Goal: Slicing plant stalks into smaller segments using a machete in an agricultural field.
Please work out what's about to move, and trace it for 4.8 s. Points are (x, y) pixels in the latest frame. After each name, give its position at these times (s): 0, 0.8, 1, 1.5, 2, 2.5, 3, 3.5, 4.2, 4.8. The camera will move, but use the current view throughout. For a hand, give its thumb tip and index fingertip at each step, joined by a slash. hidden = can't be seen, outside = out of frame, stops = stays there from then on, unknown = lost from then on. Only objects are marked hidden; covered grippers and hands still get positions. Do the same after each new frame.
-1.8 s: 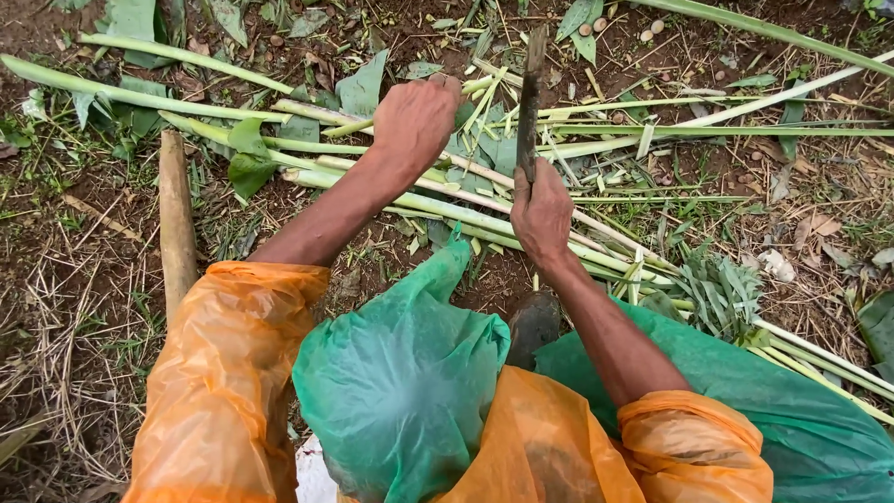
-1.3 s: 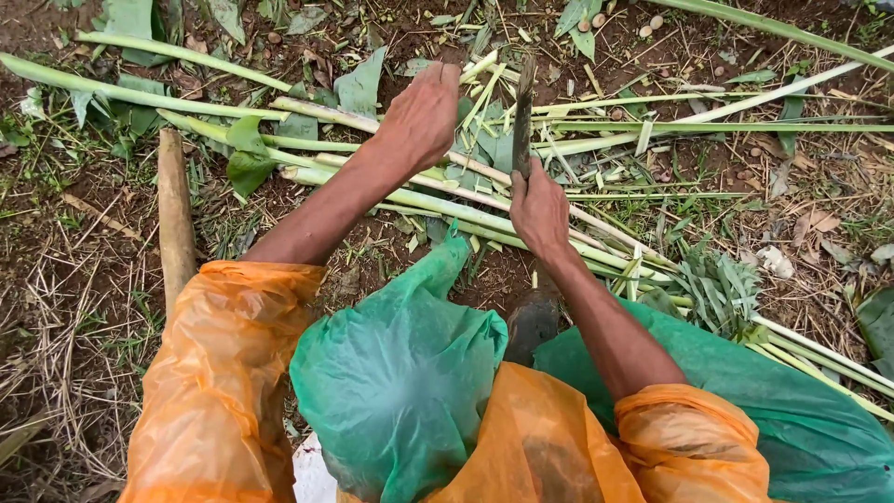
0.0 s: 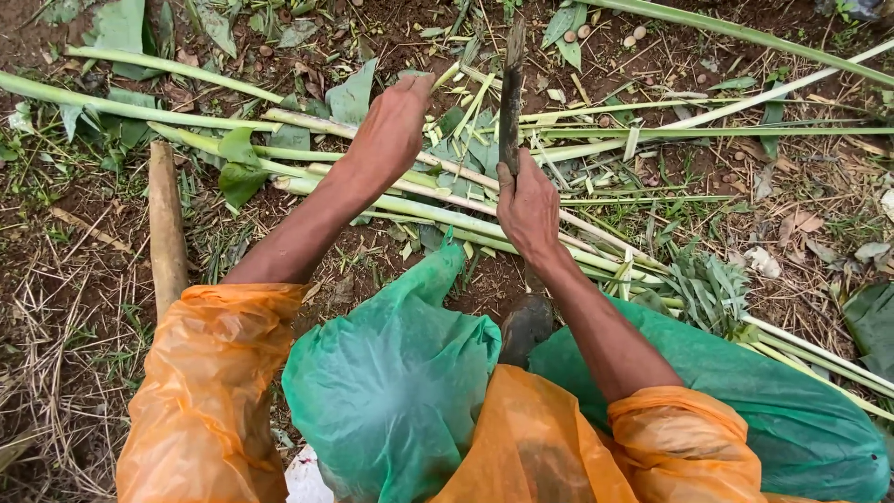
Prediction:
machete with wooden handle: (510, 147) (521, 152) (518, 170) (511, 160) (493, 145) (497, 147) (476, 154) (515, 140) (477, 162) (490, 140)
short pale green stalk piece: (443, 78) (473, 116) (492, 143) (479, 166) (453, 71) (491, 141) (441, 97) (450, 105) (438, 111) (434, 95)
left hand: (398, 109)/(427, 84) (449, 136)/(467, 121) (464, 166)/(483, 144) (463, 170)/(461, 176) (432, 98)/(434, 92) (454, 139)/(468, 135) (412, 115)/(422, 117) (443, 138)/(449, 128) (429, 119)/(435, 151) (427, 118)/(431, 113)
right hand: (504, 166)/(507, 167) (512, 145)/(511, 156) (519, 137)/(508, 148) (504, 150)/(504, 157) (486, 167)/(494, 164) (490, 164)/(492, 165) (472, 178)/(481, 180) (506, 160)/(514, 154) (476, 182)/(484, 183) (485, 168)/(493, 170)

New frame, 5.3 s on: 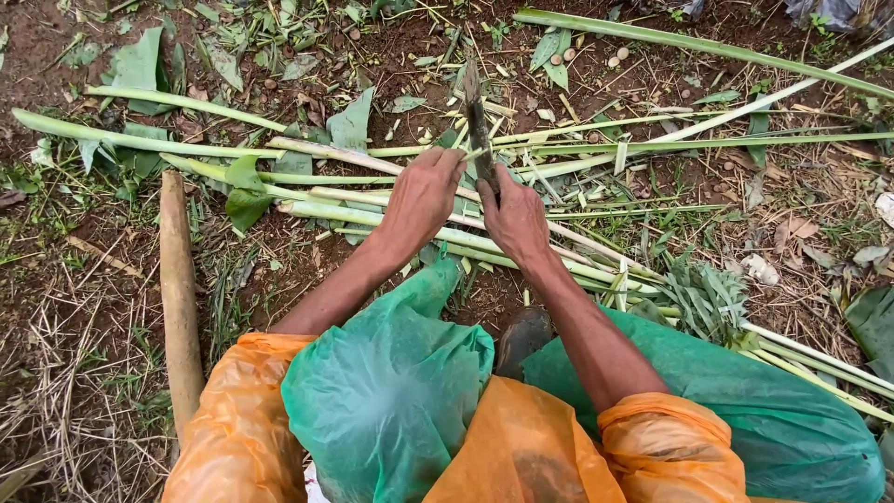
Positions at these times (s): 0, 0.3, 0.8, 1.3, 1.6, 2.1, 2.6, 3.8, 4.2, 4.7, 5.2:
machete with wooden handle: (483, 165) (476, 162) (450, 181) (477, 157) (452, 181) (482, 158) (449, 182) (458, 173) (459, 173) (465, 166) (456, 175)
short pale green stalk piece: (471, 155) (415, 130) (416, 134) (420, 150) (405, 132) (438, 146) (392, 114) (422, 137) (412, 132) (435, 165) (428, 137)
left hand: (450, 168)/(454, 160) (408, 151)/(412, 129) (410, 148)/(408, 152) (413, 157)/(417, 155) (392, 129)/(396, 132) (432, 165)/(435, 142) (377, 129)/(389, 125) (415, 145)/(417, 148) (405, 136)/(408, 127) (434, 160)/(431, 159) (424, 141)/(423, 144)
right hand: (478, 182)/(483, 182) (471, 186)/(483, 178) (450, 200)/(458, 200) (473, 185)/(480, 189) (454, 204)/(461, 202) (476, 180)/(485, 186) (451, 205)/(455, 196) (457, 196)/(467, 192) (459, 198)/(469, 196) (460, 184)/(468, 179) (454, 199)/(462, 197)

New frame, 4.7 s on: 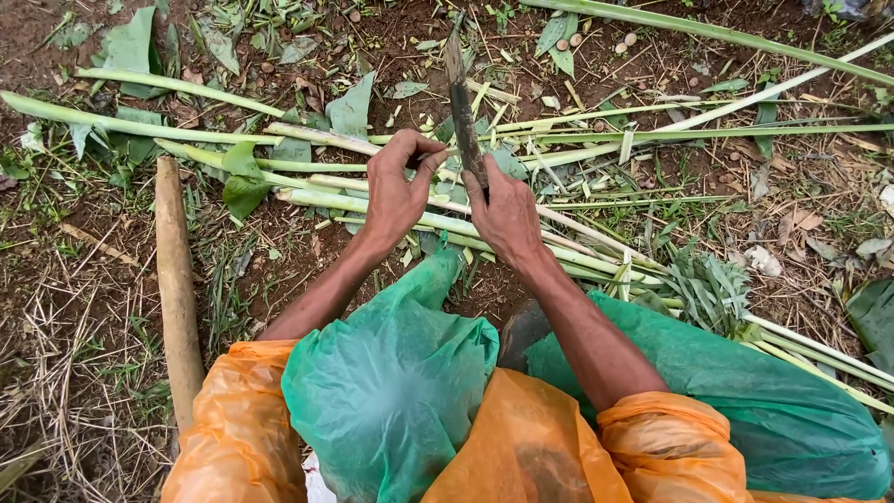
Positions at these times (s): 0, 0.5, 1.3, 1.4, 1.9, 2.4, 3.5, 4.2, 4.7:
machete with wooden handle: (471, 154) (461, 163) (453, 167) (453, 163) (475, 150) (447, 175) (522, 204) (542, 210) (540, 216)
short pale green stalk piece: (440, 152) (433, 122) (421, 109) (426, 121) (436, 139) (411, 123) hidden hidden hidden
left hand: (439, 147)/(436, 146) (428, 127)/(427, 131) (422, 116)/(418, 112) (421, 125)/(418, 121) (432, 140)/(430, 137) (405, 117)/(403, 123) (448, 124)/(425, 105) (438, 117)/(443, 120) (431, 129)/(440, 142)
right hand: (466, 172)/(474, 167) (459, 187)/(467, 185) (451, 194)/(461, 184) (450, 191)/(461, 178) (469, 173)/(477, 167) (446, 198)/(456, 195) (519, 186)/(536, 176) (533, 218)/(540, 205) (524, 227)/(532, 217)

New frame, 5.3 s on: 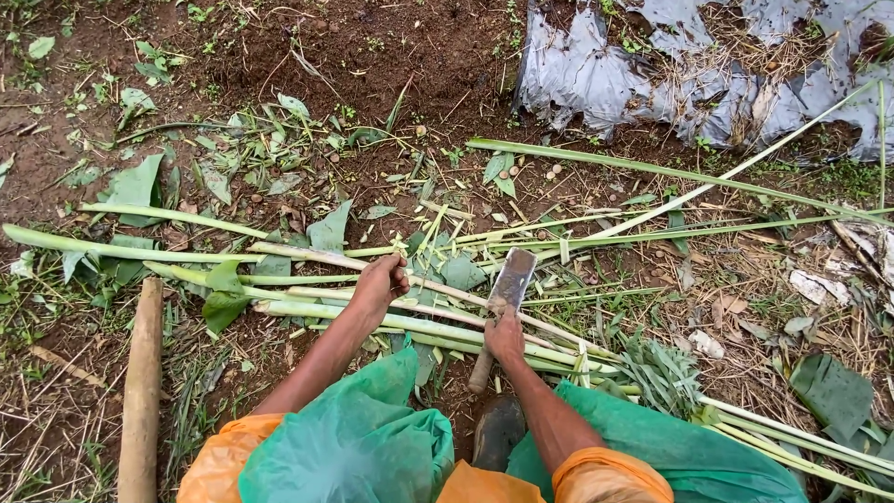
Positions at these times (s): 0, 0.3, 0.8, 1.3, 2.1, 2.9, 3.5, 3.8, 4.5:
left hand: (396, 255)/(404, 265) (396, 259)/(404, 269) (397, 266)/(404, 276) (397, 276)/(404, 286) stops

